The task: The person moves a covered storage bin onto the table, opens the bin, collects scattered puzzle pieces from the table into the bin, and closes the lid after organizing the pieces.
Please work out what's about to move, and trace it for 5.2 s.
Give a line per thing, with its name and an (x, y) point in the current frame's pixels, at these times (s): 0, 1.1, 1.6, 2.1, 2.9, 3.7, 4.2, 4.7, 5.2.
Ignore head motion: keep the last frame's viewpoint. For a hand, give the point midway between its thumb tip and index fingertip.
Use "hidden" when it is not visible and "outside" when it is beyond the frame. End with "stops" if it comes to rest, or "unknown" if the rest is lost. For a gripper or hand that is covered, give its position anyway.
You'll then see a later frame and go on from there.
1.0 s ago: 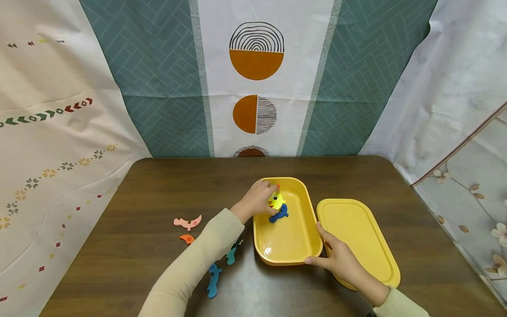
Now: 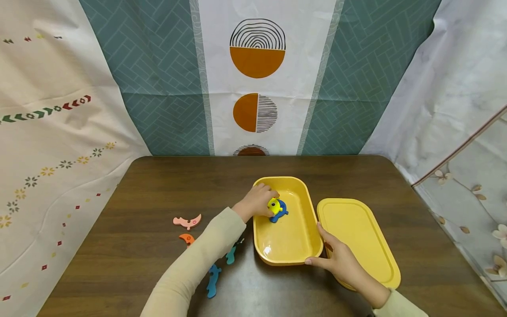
light teal curved puzzle piece: (231, 254) (231, 254) (231, 254) (231, 254) (231, 254) (231, 254) (231, 251) (228, 243) (231, 230)
left hand: (275, 207) (257, 190) (249, 190) (241, 199) (232, 226) (230, 249) (230, 251) (227, 240) (232, 226)

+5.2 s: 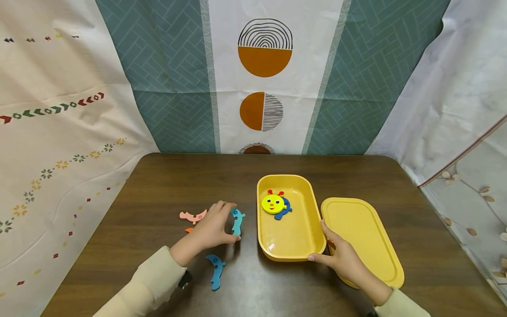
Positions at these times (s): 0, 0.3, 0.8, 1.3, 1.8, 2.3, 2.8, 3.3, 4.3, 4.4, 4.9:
light teal curved puzzle piece: (237, 221) (245, 211) (261, 198) (279, 199) (288, 203) (294, 212) (293, 220) stops
left hand: (236, 222) (243, 212) (259, 200) (276, 200) (287, 204) (293, 213) (291, 221) (293, 221) (293, 215) (292, 215) (284, 211)

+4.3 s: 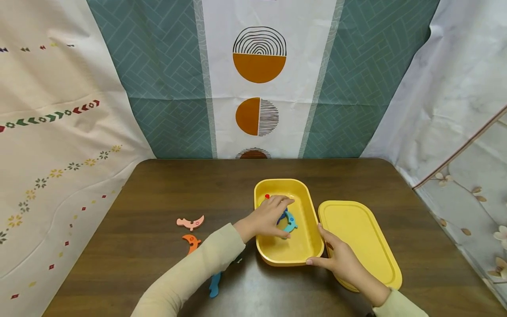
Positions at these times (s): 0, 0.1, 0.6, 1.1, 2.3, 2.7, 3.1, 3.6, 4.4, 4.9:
left hand: (290, 219) (290, 219) (281, 214) (275, 216) (237, 241) (228, 252) (220, 263) (216, 271) (217, 277) (215, 279)

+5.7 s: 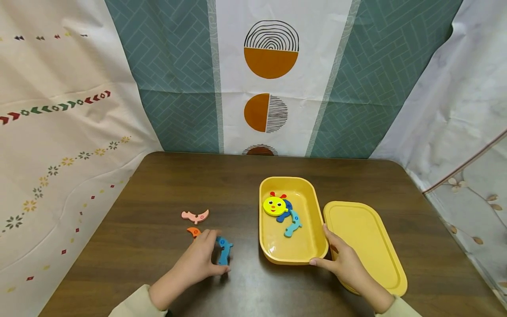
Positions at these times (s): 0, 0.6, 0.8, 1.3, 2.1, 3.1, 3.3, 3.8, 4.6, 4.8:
medium blue curved puzzle piece: (225, 252) (246, 241) (253, 239) (270, 234) (292, 228) (298, 236) (298, 240) stops
left hand: (224, 252) (243, 239) (250, 237) (268, 233) (291, 228) (298, 236) (298, 240) (300, 239) (300, 230) (293, 226)

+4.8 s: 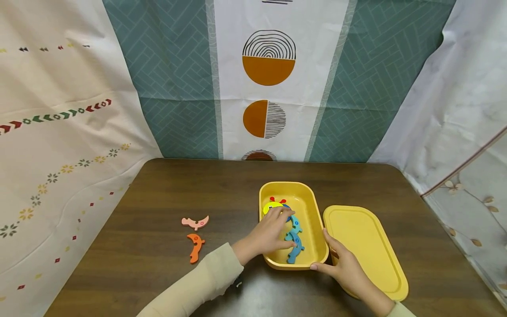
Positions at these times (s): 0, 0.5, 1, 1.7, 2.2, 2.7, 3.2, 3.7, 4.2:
left hand: (294, 229) (279, 218) (250, 207) (208, 207) (197, 214) (197, 221) (197, 224) stops

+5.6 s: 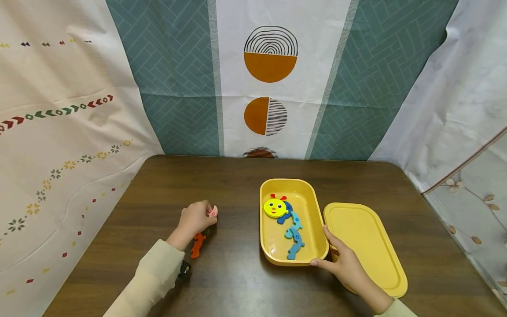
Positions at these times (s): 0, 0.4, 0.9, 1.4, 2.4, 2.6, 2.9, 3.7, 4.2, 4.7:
pink curved puzzle piece: (212, 212) (223, 208) (236, 206) (251, 210) (279, 228) (284, 233) (290, 238) (294, 244) (295, 250) (277, 253)
left hand: (210, 217) (220, 212) (233, 210) (249, 213) (274, 233) (280, 236) (287, 241) (289, 247) (292, 249) (288, 228)

